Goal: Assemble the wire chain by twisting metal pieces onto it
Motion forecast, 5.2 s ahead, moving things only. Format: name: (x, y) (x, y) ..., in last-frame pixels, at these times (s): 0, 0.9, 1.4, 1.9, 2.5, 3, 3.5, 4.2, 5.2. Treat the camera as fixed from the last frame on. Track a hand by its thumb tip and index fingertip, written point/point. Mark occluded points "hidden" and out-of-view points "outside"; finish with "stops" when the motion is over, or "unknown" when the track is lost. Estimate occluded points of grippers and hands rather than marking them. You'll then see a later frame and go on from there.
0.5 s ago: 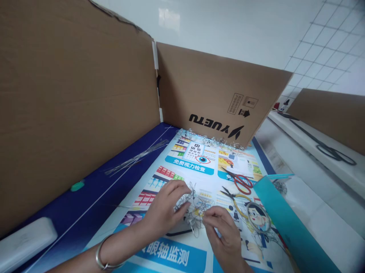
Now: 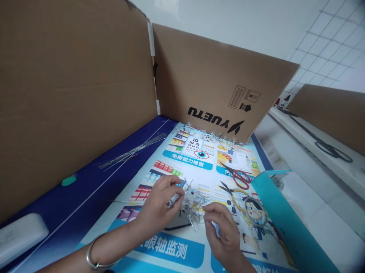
silver wire chain: (194, 212) (195, 215) (194, 216) (192, 217) (190, 222) (190, 222) (189, 222) (195, 210) (189, 200)
left hand: (180, 195)/(184, 196) (179, 201)/(186, 200) (173, 206)/(184, 206) (173, 225)/(187, 217) (170, 238)/(181, 224) unknown
right hand: (211, 222)/(205, 219) (210, 221)/(205, 218) (206, 224)/(203, 222) (204, 225)/(201, 222) (201, 227)/(197, 227) (201, 226)/(198, 219) (197, 225)/(193, 222) (202, 208)/(202, 214) (191, 207)/(190, 206)

